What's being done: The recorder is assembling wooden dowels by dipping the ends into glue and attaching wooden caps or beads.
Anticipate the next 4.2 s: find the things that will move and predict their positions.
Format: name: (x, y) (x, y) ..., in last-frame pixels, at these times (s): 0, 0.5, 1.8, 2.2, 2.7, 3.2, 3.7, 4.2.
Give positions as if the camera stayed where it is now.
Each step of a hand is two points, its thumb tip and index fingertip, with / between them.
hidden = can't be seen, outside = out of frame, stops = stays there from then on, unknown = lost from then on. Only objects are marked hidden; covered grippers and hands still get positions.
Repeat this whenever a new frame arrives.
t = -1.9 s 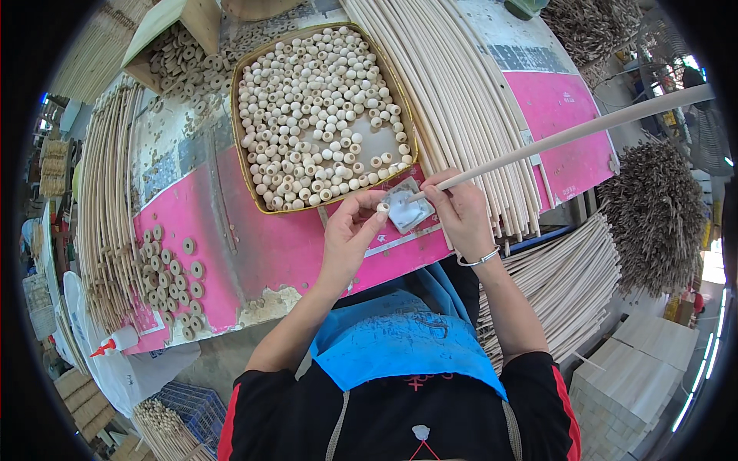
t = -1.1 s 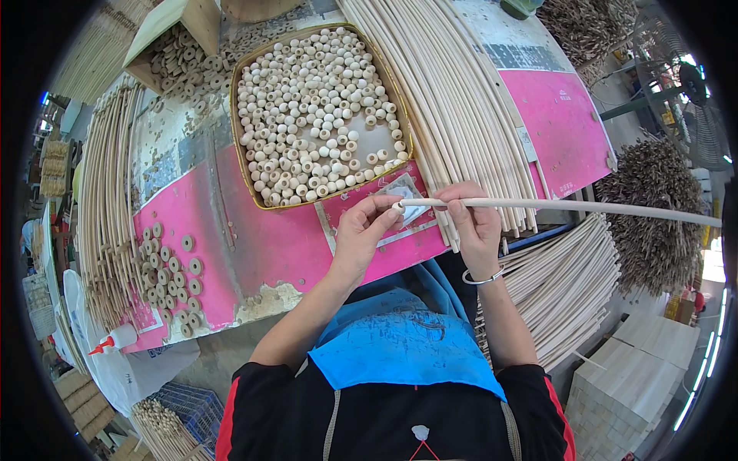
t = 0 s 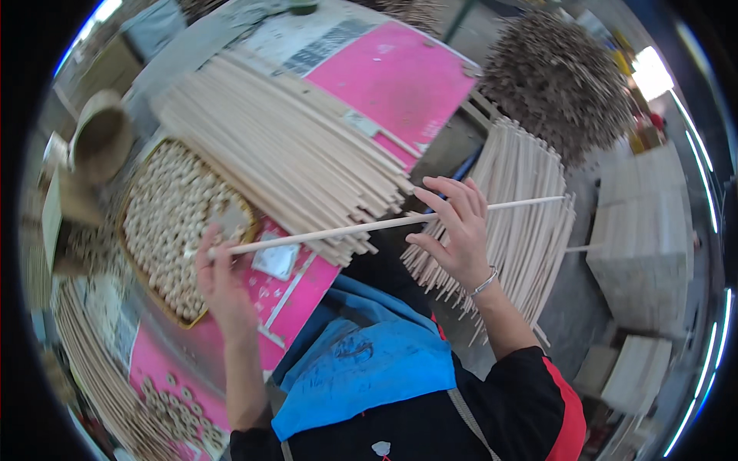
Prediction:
long pale wooden dowel: (394, 222) (444, 229) hidden hidden hidden hidden hidden hidden
long pale wooden dowel: (352, 118) (352, 118) (307, 84) (333, 82) (206, 135) (277, 114) (310, 166) (325, 175)
round wooden bead: hidden hidden hidden (191, 229) (261, 280) (268, 276) (269, 266) (259, 272)
left hand: (221, 248)/(213, 225) (338, 159)/(329, 128) (211, 245)/(209, 235) (196, 235)/(190, 227) (259, 285)/(258, 269) (268, 280)/(268, 269) (266, 271)/(268, 259) (268, 277)/(255, 261)
right hand: (414, 234)/(422, 200) (468, 259)/(462, 256) (397, 152)/(404, 142) (407, 123)/(411, 120) (273, 232)/(273, 223) (279, 243)/(277, 237) (290, 228)/(289, 224) (294, 223)/(293, 219)

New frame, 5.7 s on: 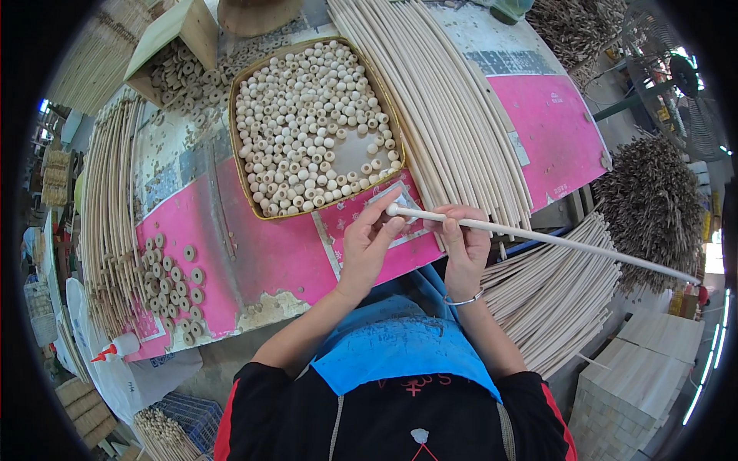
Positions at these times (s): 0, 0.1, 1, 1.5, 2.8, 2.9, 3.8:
long pale wooden dowel: (551, 240) (548, 238) (479, 251) hidden hidden hidden hidden
long pale wooden dowel: hidden hidden hidden hidden (493, 86) (494, 88) (547, 141)
round wooden bead: hidden hidden hidden hidden (333, 186) (353, 211) (371, 217)
left hand: (401, 219)/(400, 192) (411, 208)/(411, 182) (436, 121)/(437, 90) (274, 94)/(266, 73) (333, 190)/(336, 177) (354, 214)/(356, 201) (367, 217)/(373, 206)
right hand: (449, 221)/(446, 214) (453, 222)/(449, 211) (508, 305)/(506, 301) (565, 347)/(571, 346) (505, 165)/(494, 163) (466, 173)/(462, 172) (432, 189)/(432, 186)

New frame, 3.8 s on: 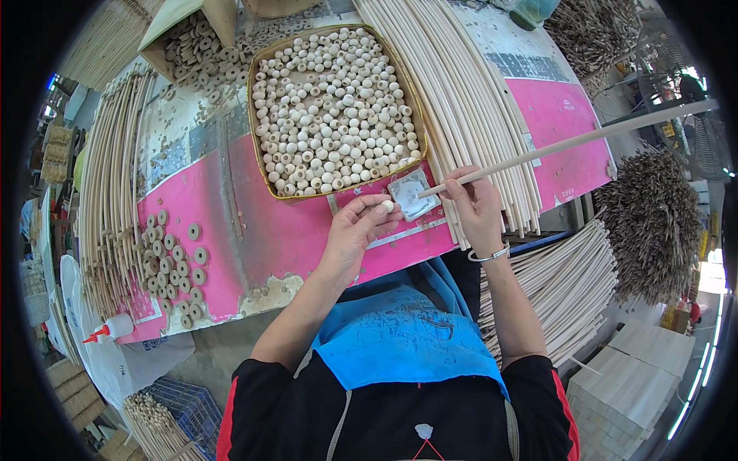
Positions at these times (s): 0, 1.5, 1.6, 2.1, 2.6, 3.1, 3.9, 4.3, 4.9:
long pale wooden dowel: (563, 145) (556, 235) (560, 245) (518, 250) (550, 228) hidden hidden hidden hidden
round wooden bead: (387, 206) (406, 202) (411, 194) (368, 143) (569, 152) hidden hidden hidden hidden
long pale wooden dowel: hidden hidden hidden hidden hidden hidden (552, 103) (563, 129) (561, 139)
round wooden bead: hidden hidden hidden hidden hidden hidden (379, 118) (396, 179) (390, 204)
left hand: (384, 206)/(389, 195) (400, 195)/(410, 195) (414, 193)/(420, 187) (374, 143)/(378, 129) (501, 169)/(493, 134) (429, 197)/(436, 182) (382, 123)/(374, 113) (397, 181)/(400, 170) (388, 205)/(393, 198)
right hand: (450, 183)/(450, 180) (462, 213)/(459, 208) (466, 213)/(462, 205) (534, 276)/(544, 265) (527, 304)/(523, 301) (572, 253)/(579, 243) (521, 171)/(514, 168) (439, 181)/(443, 175) (443, 180)/(443, 178)

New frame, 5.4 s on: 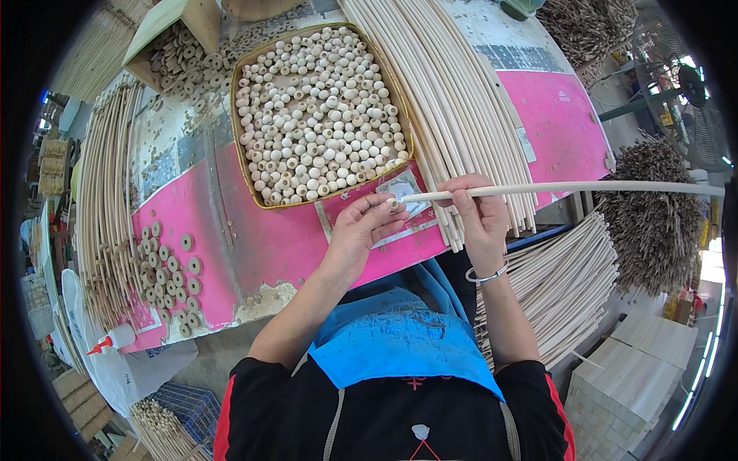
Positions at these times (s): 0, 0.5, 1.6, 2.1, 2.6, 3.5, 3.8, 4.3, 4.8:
long pale wooden dowel: (563, 187) (557, 216) (509, 235) (489, 250) (587, 324) hidden hidden hidden hidden
round wooden bead: (393, 204) (393, 207) (332, 145) (432, 111) hidden hidden hidden hidden hidden
left hand: (385, 202)/(392, 197) (386, 206)/(394, 205) (349, 146)/(353, 128) (437, 97)/(452, 97) (345, 109)/(343, 84) (328, 115)/(335, 98) (327, 115)/(328, 101) (376, 209)/(378, 195) (378, 209)/(381, 197)
right hand: (459, 191)/(450, 188) (444, 208)/(440, 204) (526, 266)/(541, 250) (491, 297)/(489, 291) (559, 339)/(565, 339) (512, 185)/(518, 184) (528, 174)/(528, 172) (421, 177)/(424, 172) (429, 177)/(428, 174)

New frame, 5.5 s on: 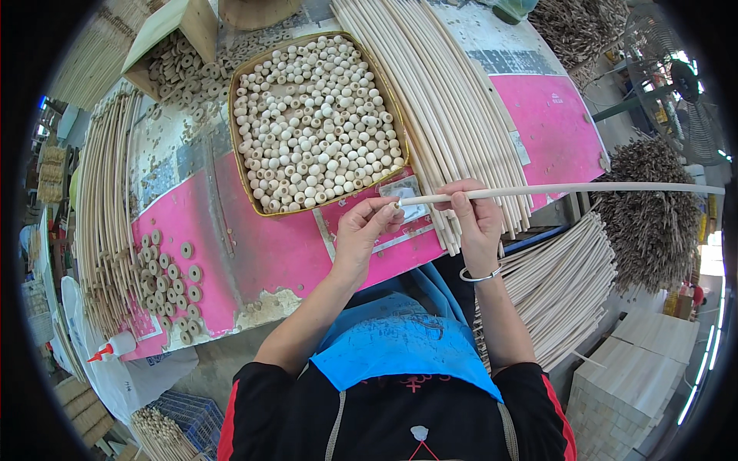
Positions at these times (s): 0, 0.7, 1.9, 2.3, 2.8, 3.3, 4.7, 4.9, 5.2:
long pale wooden dowel: (559, 188) (551, 236) (485, 248) (493, 248) (492, 257) (598, 307) hidden hidden hidden
round wooden bead: (394, 206) (389, 212) (377, 180) (377, 173) (422, 155) (634, 264) hidden hidden hidden
long pale wooden dowel: hidden hidden hidden hidden hidden hidden (523, 106) (537, 110) (531, 102)
round wooden bead: hidden hidden hidden hidden hidden hidden (372, 128) (382, 206) (386, 218)
left hand: (388, 206)/(395, 200) (387, 210)/(394, 203) (382, 176)/(397, 163) (379, 162)/(397, 170) (434, 157)/(436, 133) (412, 196)/(421, 179) (372, 134)/(370, 127) (380, 208)/(387, 195) (382, 220)/(387, 212)
right hand: (458, 192)/(446, 190) (445, 221)/(439, 215) (515, 273)/(516, 260) (517, 274)/(518, 259) (503, 291)/(503, 279) (582, 315)/(590, 316) (445, 178)/(448, 173) (424, 181)/(427, 175) (419, 187)/(422, 180)

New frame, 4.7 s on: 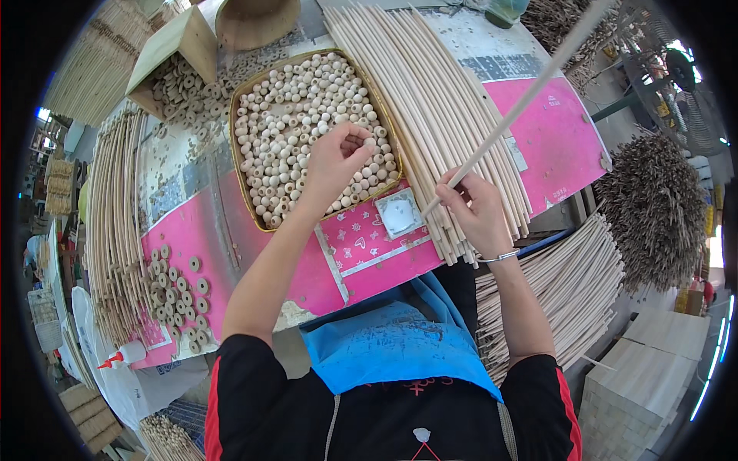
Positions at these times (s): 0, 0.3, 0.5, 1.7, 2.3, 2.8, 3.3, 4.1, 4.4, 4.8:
long pale wooden dowel: (515, 113) (530, 117) (523, 109) (556, 209) (545, 229) (485, 259) (497, 271) hidden hidden hidden
round wooden bead: (369, 143) (379, 219) (385, 231) (395, 220) (398, 214) (347, 183) (377, 148) hidden hidden hidden
left hand: (369, 149)/(367, 142) (377, 221)/(384, 208) (381, 232)/(386, 225) (388, 219)/(397, 214) (398, 215)/(407, 207) (358, 189)/(357, 165) (375, 134)/(391, 138) (402, 213)/(409, 195) (362, 188)/(369, 170) (373, 160)/(375, 148)
right hand: (441, 189)/(444, 184) (420, 194)/(424, 187) (416, 199)/(419, 193) (448, 211)/(445, 206) (466, 217)/(457, 213) (508, 271)/(527, 244) (508, 298)/(511, 289) (582, 266)/(588, 257) (496, 208)/(500, 202) (509, 192)/(510, 188)

